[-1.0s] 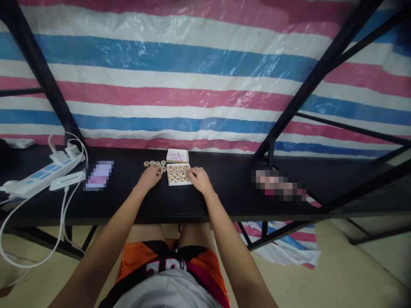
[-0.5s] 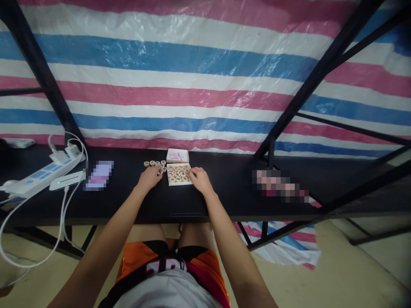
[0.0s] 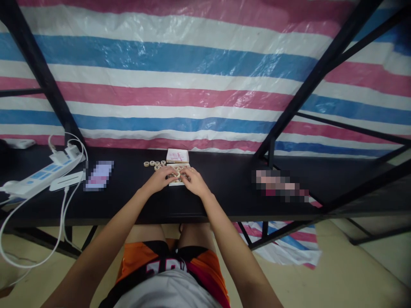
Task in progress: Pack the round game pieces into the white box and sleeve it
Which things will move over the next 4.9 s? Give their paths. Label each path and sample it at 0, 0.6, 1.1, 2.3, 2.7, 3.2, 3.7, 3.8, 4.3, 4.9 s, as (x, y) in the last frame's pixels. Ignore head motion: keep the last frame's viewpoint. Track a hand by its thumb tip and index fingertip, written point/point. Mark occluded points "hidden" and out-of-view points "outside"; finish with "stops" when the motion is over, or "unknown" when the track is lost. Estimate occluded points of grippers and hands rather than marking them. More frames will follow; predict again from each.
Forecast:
round game piece: (177, 175) (178, 174) (196, 166) hidden hidden hidden hidden hidden hidden hidden
round game piece: (157, 168) (157, 168) (158, 168) hidden (161, 170) (175, 173) (185, 169) stops
left hand: (177, 178)/(177, 176) (176, 177)/(175, 178) (159, 172)/(160, 168) (158, 172)/(159, 172) (164, 172)/(163, 172) (177, 177)/(170, 179) (170, 171)/(165, 175) (169, 170)/(164, 174) (172, 172)/(171, 174) (173, 176)/(173, 175)
right hand: (182, 176)/(179, 174) (180, 178)/(176, 175) (196, 169)/(196, 167) (190, 170)/(187, 172) (187, 172)/(184, 173) (179, 179)/(175, 174) (187, 173)/(185, 167) stops

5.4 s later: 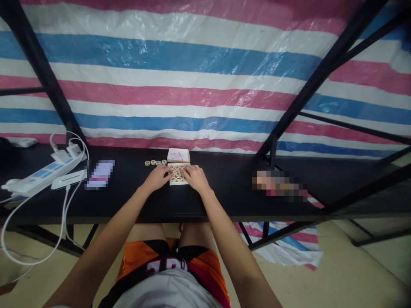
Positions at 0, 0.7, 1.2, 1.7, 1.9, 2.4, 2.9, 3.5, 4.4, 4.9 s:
round game piece: (147, 163) (147, 163) (166, 163) (166, 163) hidden hidden hidden hidden hidden hidden
round game piece: (153, 163) (153, 163) (155, 162) (157, 162) (157, 162) (161, 161) (171, 164) hidden hidden hidden
left hand: (173, 173)/(173, 173) (152, 169)/(151, 164) (167, 166)/(168, 166) (168, 164)/(170, 164) (157, 164)/(159, 160) (163, 164)/(164, 160) (172, 168)/(174, 165) (160, 167)/(161, 163) (172, 165)/(173, 164) (171, 165)/(172, 164)
right hand: (182, 170)/(183, 173) (194, 169)/(191, 170) stops

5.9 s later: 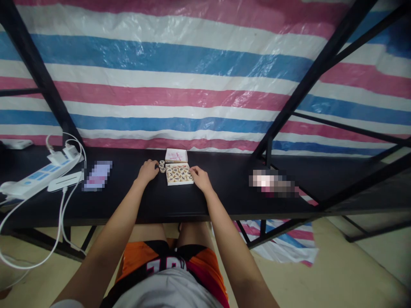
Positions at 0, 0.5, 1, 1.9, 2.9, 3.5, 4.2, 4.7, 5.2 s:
round game piece: hidden (158, 166) (161, 169) (167, 166) (173, 167) hidden hidden hidden hidden
left hand: (158, 169)/(159, 166) (159, 170)/(161, 168) (163, 174)/(164, 171) (170, 169)/(171, 166) (174, 166)/(177, 166) (177, 168)/(177, 168) (177, 169)/(177, 169) (160, 167)/(163, 165) (161, 171)/(163, 167)

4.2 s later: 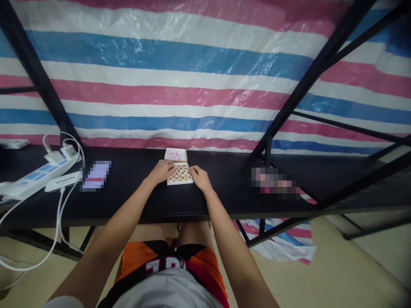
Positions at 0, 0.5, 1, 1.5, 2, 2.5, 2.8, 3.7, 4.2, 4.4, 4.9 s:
round game piece: hidden (160, 167) (160, 168) (171, 168) (179, 171) (181, 169) (188, 163) hidden hidden hidden hidden
round game piece: (161, 162) (161, 162) (161, 162) (161, 162) (161, 162) (161, 162) (161, 162) (159, 165) (164, 161) (167, 163) (175, 167)
left hand: (176, 168)/(177, 169) (159, 166)/(162, 165) (160, 171)/(162, 167) (174, 170)/(175, 165) (179, 175)/(173, 176) (176, 170)/(171, 172) (161, 162)/(160, 158) (160, 167)/(160, 166) (165, 164)/(165, 163) (173, 168)/(172, 166) (177, 170)/(176, 168)
right hand: (191, 169)/(188, 171) (191, 169)/(188, 171) (191, 169)/(188, 171) (191, 168)/(188, 169) (182, 174)/(178, 167) (182, 172)/(181, 167) (187, 165)/(187, 161) (186, 164)/(183, 168) (187, 165)/(184, 164) (184, 167)/(180, 162) (180, 171)/(174, 167)

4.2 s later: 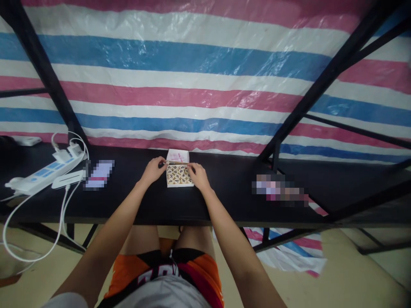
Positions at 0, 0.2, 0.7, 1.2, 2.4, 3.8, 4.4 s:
folded pink-and-white sheet: (179, 156) (179, 156) (179, 156) (179, 156) (179, 156) (188, 175) (185, 172)
round game piece: (165, 163) (168, 164) (176, 169) (189, 165) hidden hidden hidden
left hand: (167, 166)/(166, 165) (174, 170)/(173, 168) (178, 173)/(177, 170) (167, 167)/(169, 164) (167, 170)/(167, 174) (172, 170)/(170, 154) (180, 174)/(181, 168)
right hand: (188, 167)/(185, 167) (185, 170)/(181, 164) (181, 174)/(175, 169) (191, 168)/(190, 163) (190, 167)/(186, 169) (191, 160)/(191, 161) (187, 164)/(188, 165)

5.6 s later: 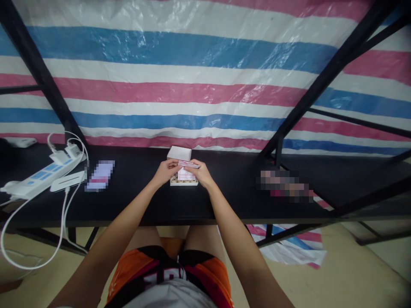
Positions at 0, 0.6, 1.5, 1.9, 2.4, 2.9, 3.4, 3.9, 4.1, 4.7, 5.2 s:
folded pink-and-white sheet: (187, 170) (185, 171) (183, 168) (182, 163) (184, 163) (184, 166) (184, 167) (183, 170) stops
left hand: (183, 167)/(182, 165) (182, 168)/(182, 167) (179, 164)/(177, 166) (177, 160)/(177, 163) (180, 168)/(180, 167) (180, 167)/(180, 167) (180, 167)/(180, 167) (178, 168)/(179, 167) (178, 168)/(179, 168) (177, 169)/(179, 171) (177, 173)/(177, 169)
right hand: (185, 169)/(186, 167) (188, 164)/(188, 166) (189, 162)/(189, 163) (189, 162)/(187, 162) (190, 162)/(187, 162) (187, 166)/(187, 162) (187, 166)/(187, 159) (189, 164)/(186, 163) (190, 164)/(187, 163) (189, 166)/(187, 163) (188, 170)/(186, 166)

